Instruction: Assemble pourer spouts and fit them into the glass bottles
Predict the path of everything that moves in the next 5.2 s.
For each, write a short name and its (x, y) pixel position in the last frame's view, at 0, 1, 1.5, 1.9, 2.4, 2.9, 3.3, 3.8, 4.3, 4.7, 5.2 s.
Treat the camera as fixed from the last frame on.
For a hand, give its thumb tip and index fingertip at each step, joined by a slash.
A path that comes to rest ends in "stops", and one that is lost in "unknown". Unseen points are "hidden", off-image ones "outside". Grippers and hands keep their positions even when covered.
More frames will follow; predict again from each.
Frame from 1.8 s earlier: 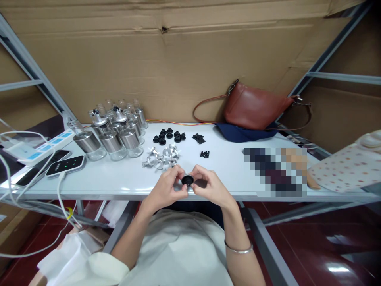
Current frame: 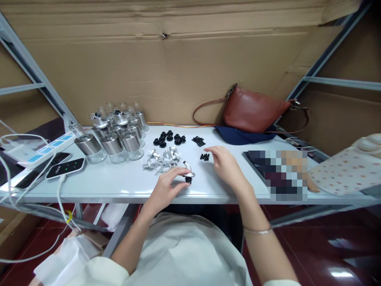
black plastic spout lever: hidden (203, 149) (198, 160) (195, 162) (192, 168) (194, 170) (194, 170) (188, 164) (189, 167) (191, 169) (186, 161)
left hand: (189, 183)/(191, 174) (190, 184)/(193, 175) (187, 183)/(193, 174) (188, 186)/(185, 160) (188, 188)/(187, 158) (189, 190)/(193, 163) (188, 189)/(193, 167) (188, 185)/(186, 161) (189, 186)/(188, 164) (191, 190)/(188, 165) (187, 181)/(181, 159)
right hand: (214, 155)/(202, 151) (207, 148)/(201, 150) (202, 161)/(201, 159) (199, 164)/(197, 163) (195, 167)/(192, 167) (197, 166)/(197, 166) (197, 166)/(196, 167) (192, 171)/(188, 163) (186, 184)/(190, 169) (187, 183)/(194, 176) (186, 182)/(192, 166)

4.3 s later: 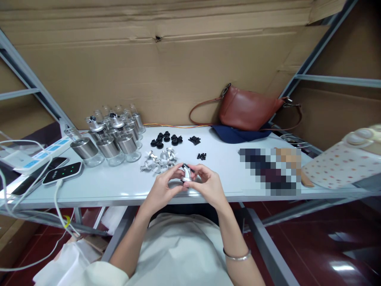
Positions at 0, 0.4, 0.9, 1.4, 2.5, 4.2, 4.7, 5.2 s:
silver pourer spout with black stopper: (186, 177) (187, 178) (184, 171) (185, 174) (184, 175) (201, 165) (211, 179) (203, 170)
black plastic spout lever: (186, 167) (187, 168) (182, 161) (184, 162) (180, 163) (197, 154) (201, 175) (198, 164)
glass bottle with steel sleeve: (85, 149) (85, 149) (85, 149) (85, 149) (85, 149) hidden (84, 147) (107, 153)
left hand: (186, 185)/(184, 164) (188, 189)/(184, 165) (184, 181)/(178, 160) (185, 183)/(184, 173) (186, 186)/(177, 156) (96, 139)/(80, 127) (81, 135)/(65, 130) unknown
right hand: (183, 183)/(186, 168) (184, 182)/(191, 175) (183, 182)/(188, 165) (187, 176)/(190, 177) (186, 179)/(187, 173) (205, 165)/(198, 164) (216, 166)/(210, 177) (205, 167)/(197, 179)

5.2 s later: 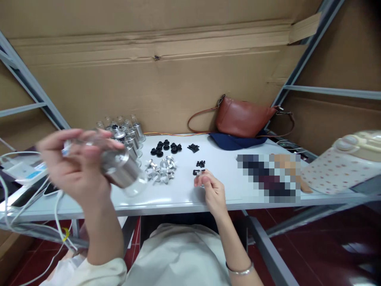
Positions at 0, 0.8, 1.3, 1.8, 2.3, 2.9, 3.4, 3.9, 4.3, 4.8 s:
silver pourer spout with black stopper: (202, 178) (214, 175) (188, 150) (190, 158) (190, 160) (189, 163) (189, 163) (110, 150) (72, 143) (76, 142)
black plastic spout lever: (196, 172) (211, 164) (187, 137) (188, 143) (188, 146) (190, 150) (189, 151) (92, 133) (63, 133) (68, 133)
glass bottle with steel sleeve: (110, 163) (184, 182) (185, 181) (185, 182) (185, 184) (185, 185) (185, 185) (129, 180) (88, 161) (89, 159)
right hand: (204, 175)/(197, 187) (206, 173)/(209, 174) (177, 167)/(182, 146) (179, 169)/(181, 158) (181, 172)/(180, 160) (186, 173)/(181, 165) (188, 173)/(181, 168) (192, 191)/(195, 175) (177, 185)/(175, 179) (173, 190)/(170, 185)

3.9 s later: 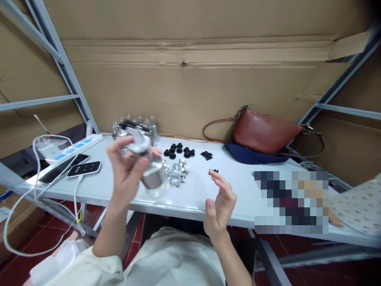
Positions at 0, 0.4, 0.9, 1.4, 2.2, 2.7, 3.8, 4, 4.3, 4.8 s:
silver pourer spout with black stopper: (139, 144) (98, 133) (102, 132) (106, 132) stops
black plastic spout lever: (130, 126) (94, 123) (98, 124) (102, 124) stops
glass bottle with steel sleeve: (153, 175) (108, 152) (111, 150) (113, 147) (110, 140) stops
silver pourer spout: hidden hidden hidden hidden (185, 187) (200, 185) (197, 188) (197, 187) (199, 187) (201, 187)
left hand: (148, 161)/(134, 144) (107, 139)/(94, 132) unknown
right hand: (207, 197)/(213, 181) (188, 189)/(188, 183) (183, 193)/(182, 188) (180, 196)/(177, 181) (188, 190)/(185, 189) (204, 188)/(203, 186) (218, 180)/(215, 176) (218, 181)/(213, 177) (220, 181)/(215, 182) (222, 181)/(216, 177)

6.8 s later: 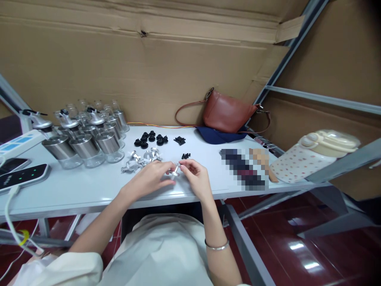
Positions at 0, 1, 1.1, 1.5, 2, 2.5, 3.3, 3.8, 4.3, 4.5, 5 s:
silver pourer spout: (174, 173) (176, 170) (177, 170) (177, 170) (177, 170) (179, 168) (178, 169) (181, 165) (179, 167) (180, 165) (183, 165)
black ribbed stopper: hidden (143, 145) (143, 145) (143, 145) (143, 145) (143, 145) (143, 145) (143, 145) (144, 144) (139, 143) (172, 171)
left hand: (174, 182)/(174, 174) (176, 179)/(177, 173) (176, 180)/(177, 173) (177, 182)/(180, 172) (176, 181)/(179, 171) (175, 179)/(179, 171) (176, 179)/(181, 172) (171, 171)/(175, 161) (143, 145)/(146, 143) (147, 140)/(146, 138) (173, 178)/(169, 174)
right hand: (181, 166)/(178, 164) (186, 162)/(184, 162) (187, 161)/(183, 161) (182, 163)/(179, 170) (180, 164)/(175, 160) (184, 162)/(181, 160) (182, 168)/(185, 165) (177, 170)/(184, 157) (177, 173)/(176, 161) (176, 171)/(178, 161) (176, 174)/(180, 159)

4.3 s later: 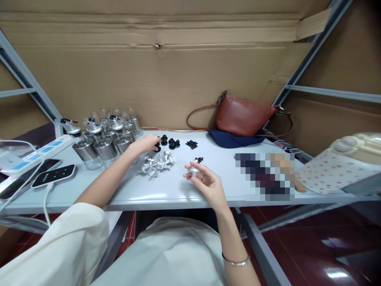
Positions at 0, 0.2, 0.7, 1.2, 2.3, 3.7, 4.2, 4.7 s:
silver pourer spout: (193, 172) (194, 170) (197, 169) (197, 164) (193, 172) (186, 171) (185, 173) (183, 175)
black ribbed stopper: (157, 148) (153, 147) (186, 175) (184, 171) (189, 173) (185, 175) (184, 176) (183, 178)
left hand: (156, 149)/(159, 147) (161, 144)/(160, 142) (187, 182)/(183, 178) (184, 178)/(181, 173) (185, 181)/(187, 178) (184, 181)/(188, 171) (180, 183)/(187, 172) (177, 184)/(184, 176)
right hand: (191, 177)/(190, 166) (191, 175)/(192, 165) (191, 178)/(194, 164) (181, 181)/(191, 161) (184, 179)/(192, 170) (186, 179)/(190, 174) (185, 181)/(188, 173) (184, 184)/(185, 177)

